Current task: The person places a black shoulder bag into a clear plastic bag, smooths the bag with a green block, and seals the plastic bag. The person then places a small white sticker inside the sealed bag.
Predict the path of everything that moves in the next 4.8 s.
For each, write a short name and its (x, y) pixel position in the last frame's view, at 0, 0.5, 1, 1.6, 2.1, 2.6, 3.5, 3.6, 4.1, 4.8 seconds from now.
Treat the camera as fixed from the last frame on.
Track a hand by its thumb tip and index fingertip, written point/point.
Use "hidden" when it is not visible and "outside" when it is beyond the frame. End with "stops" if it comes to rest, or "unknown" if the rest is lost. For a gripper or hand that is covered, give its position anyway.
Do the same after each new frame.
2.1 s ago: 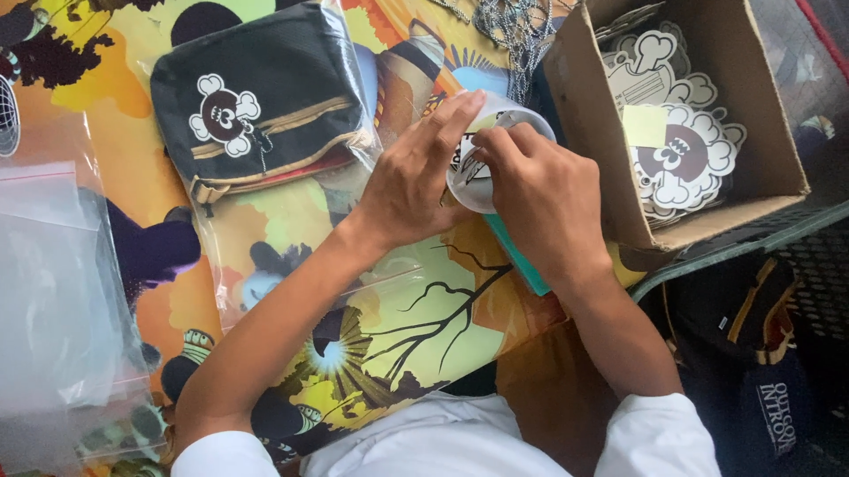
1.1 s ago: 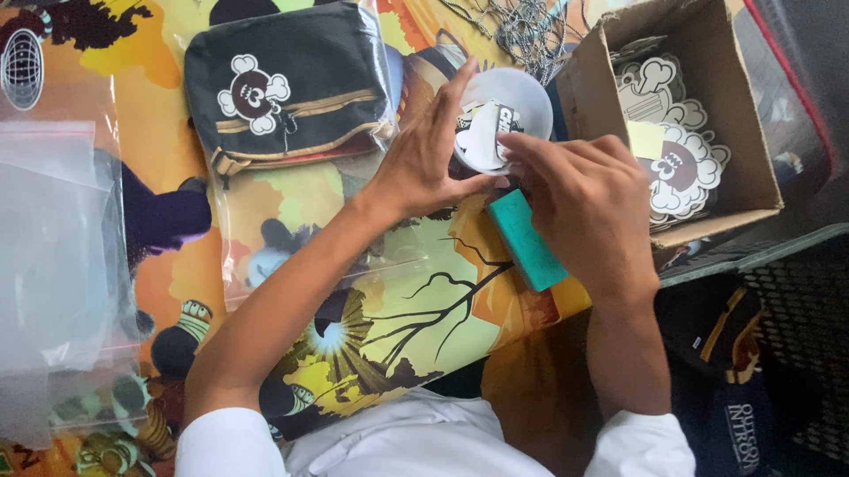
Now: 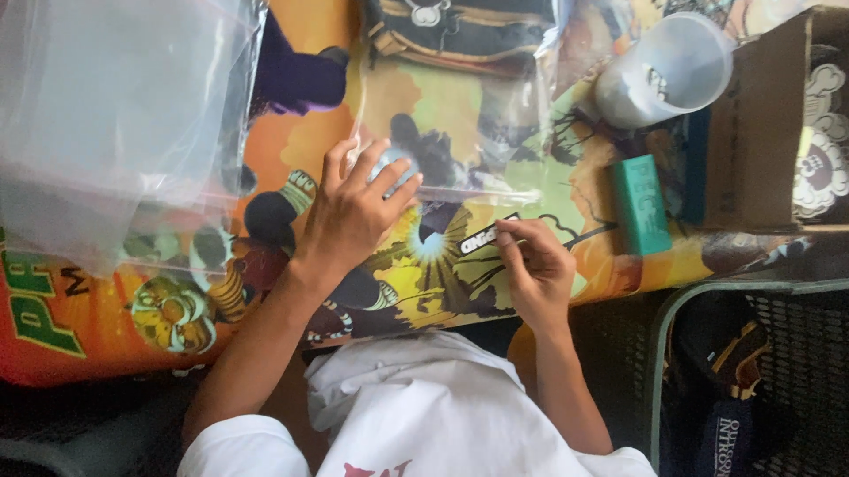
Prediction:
clear zip plastic bag: (455, 86) (465, 80) (459, 74) (459, 84) (468, 82) (464, 80) (475, 141) (483, 157) (497, 185) (506, 193)
black shoulder bag with tan zippers: (458, 24) (458, 24) (458, 24) (458, 24) (458, 24) (458, 24) (463, 97) (464, 106) hidden hidden
small white lettered sticker: (486, 236) (455, 186) hidden hidden (473, 49) (482, 40) hidden hidden hidden hidden
left hand: (411, 196)/(414, 179) (433, 203)/(434, 191) (417, 198)/(420, 184) (395, 178)/(397, 169) (404, 187)/(406, 177) (405, 191)/(407, 184) (392, 244)/(393, 248) (400, 254)/(404, 255) (419, 270)/(420, 272) (423, 273)/(424, 273)
right hand: (504, 234)/(497, 220) (465, 223)/(463, 185) (458, 198)/(446, 187) (446, 199)/(449, 136) (484, 60)/(479, 31) (449, 78)/(483, 43) (400, 295)/(396, 283) (417, 297)/(413, 278) (438, 280)/(430, 279) (442, 273)/(437, 282)

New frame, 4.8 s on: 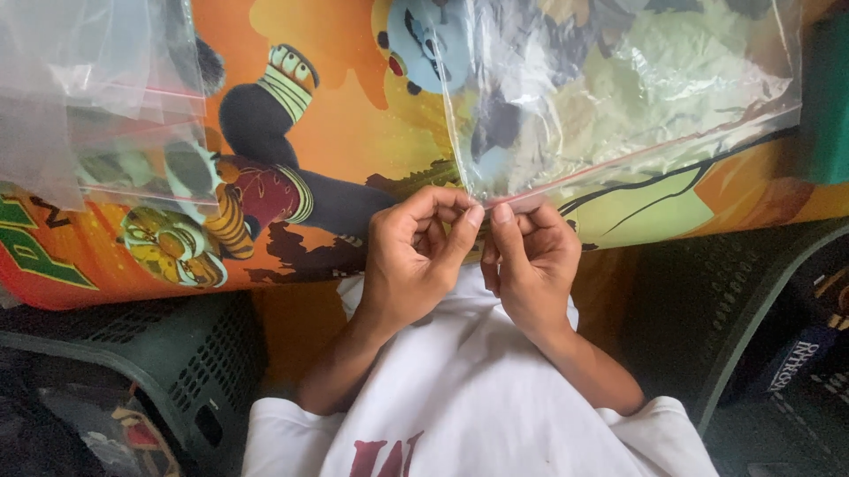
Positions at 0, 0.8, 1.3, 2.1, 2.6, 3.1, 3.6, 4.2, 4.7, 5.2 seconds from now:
clear zip plastic bag: (617, 73) (608, 84) (610, 87) (597, 88) (596, 89) (593, 87) (590, 91) (586, 89) (587, 91) (579, 94)
right hand: (503, 209)/(494, 219) (517, 211)/(513, 212) (518, 205)/(514, 208) (513, 209)/(505, 206) (517, 206)/(511, 206) (516, 206)/(511, 207) (513, 208)/(511, 215) (525, 208)/(514, 203) (529, 204)/(517, 206) (519, 208)/(511, 209)

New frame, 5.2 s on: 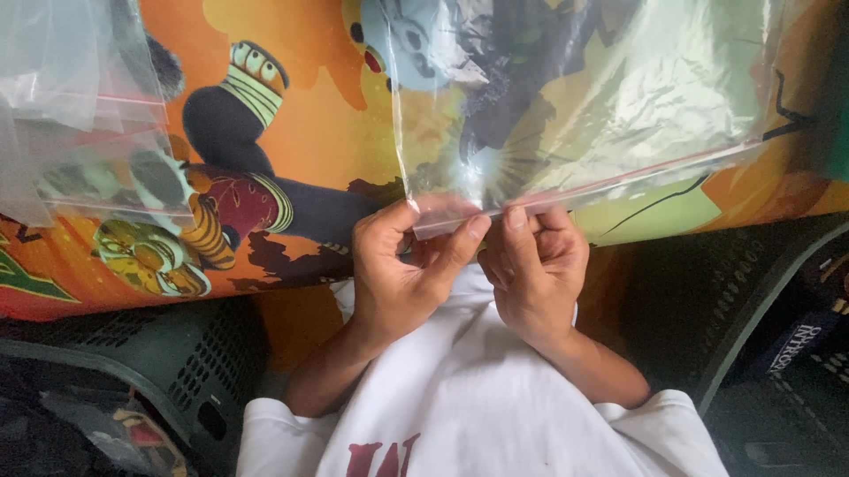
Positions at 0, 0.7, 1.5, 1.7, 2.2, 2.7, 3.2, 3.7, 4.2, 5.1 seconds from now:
clear zip plastic bag: (577, 90) (567, 85) (567, 88) (568, 89) (566, 87) (566, 85) (569, 83) (568, 82) (556, 82) (554, 79)
left hand: (480, 221)/(472, 214) (476, 214)/(475, 212) (481, 229)/(469, 221) (473, 222)/(470, 224) (467, 216)/(468, 218) (465, 218)/(467, 219) (461, 217)/(462, 217) (461, 220)/(459, 219) (446, 220)/(446, 218) (434, 216)/(430, 214)
right hand: (512, 213)/(505, 214) (491, 217)/(492, 231) (503, 218)/(499, 220) (502, 215)/(500, 219) (524, 213)/(516, 225) (519, 211)/(522, 223) (534, 205)/(530, 214) (553, 208)/(541, 215) (532, 206)/(535, 219) (542, 204)/(542, 211)

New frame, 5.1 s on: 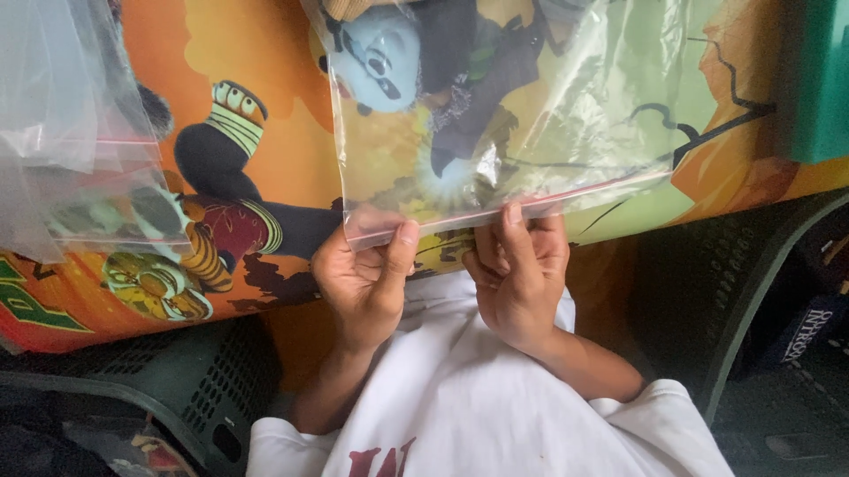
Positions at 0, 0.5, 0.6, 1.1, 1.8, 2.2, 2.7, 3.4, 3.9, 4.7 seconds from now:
clear zip plastic bag: (501, 93) (497, 88) (492, 88) (492, 90) (485, 91) (481, 86) (479, 89) (483, 89) (510, 49) outside
black shoulder bag with tan zippers: (365, 7) outside outside outside outside outside outside outside outside outside
left hand: (408, 227)/(407, 226) (406, 227)/(405, 226) (401, 228)/(400, 223) (400, 227)/(399, 222) (469, 259)/(462, 210) (526, 281)/(521, 271) (490, 224)/(515, 241) (480, 219)/(516, 238) (465, 344)/(459, 262) (545, 25)/outside
right hand: (512, 208)/(513, 215) (524, 208)/(520, 208) (520, 207)/(518, 206) (546, 205)/(531, 217) (511, 217)/(517, 198) (553, 214)/(533, 192) (569, 215)/(548, 220) (582, 209)/(566, 224) (691, 261)/(680, 275) (499, 37)/outside

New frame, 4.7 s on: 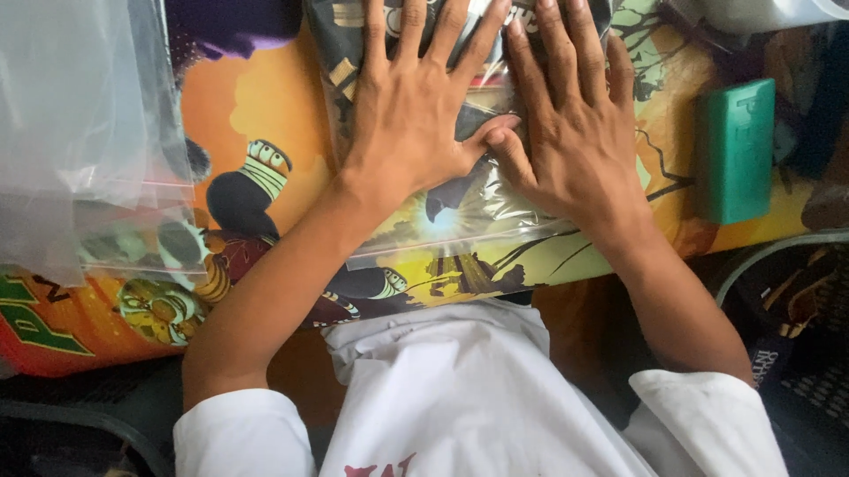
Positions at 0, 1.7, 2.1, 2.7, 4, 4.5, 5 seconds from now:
clear zip plastic bag: (471, 93) hidden (477, 175) (482, 190) (468, 160) stops
black shoulder bag with tan zippers: (462, 33) hidden (478, 107) hidden (373, 114) (380, 110) (388, 106)

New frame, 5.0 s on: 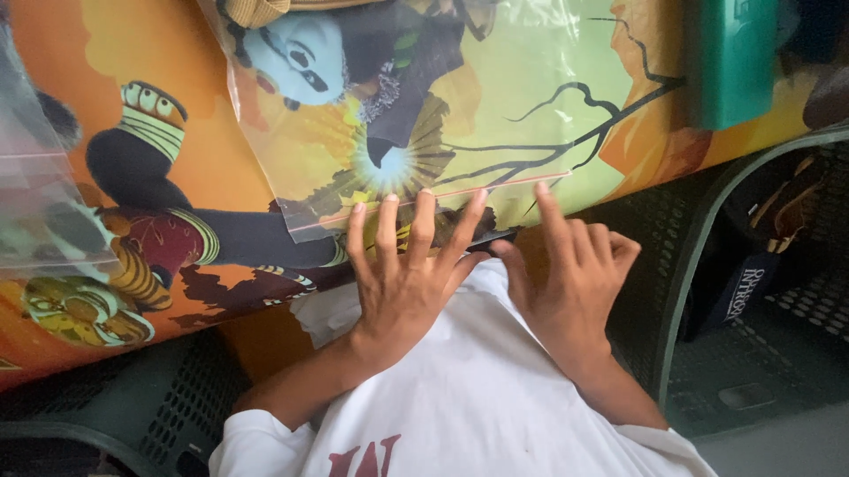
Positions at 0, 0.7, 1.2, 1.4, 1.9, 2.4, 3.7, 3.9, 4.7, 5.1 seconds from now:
clear zip plastic bag: (398, 82) (411, 70) (420, 66) (417, 65) (411, 71) (405, 71) (339, 103) (339, 103) (345, 80) (326, 106)
black shoulder bag with tan zippers: (272, 8) (300, 1) outside outside (289, 2) (282, 7) outside outside outside (352, 11)
left hand: (496, 248)/(477, 194) (529, 218)/(529, 180) (535, 216)/(530, 174) (544, 218)/(531, 173) (531, 210)/(536, 176) (534, 219)/(528, 174) (457, 267)/(436, 188) (421, 219)/(391, 95) (372, 9)/outside (408, 167)/(359, 27)
right hand: (493, 240)/(539, 188) (522, 221)/(552, 176) (526, 226)/(560, 179) (534, 220)/(573, 169) (536, 212)/(564, 170) (526, 217)/(546, 172) (473, 245)/(501, 197) (454, 200)/(488, 120) (354, 7)/outside (367, 111)/(349, 2)

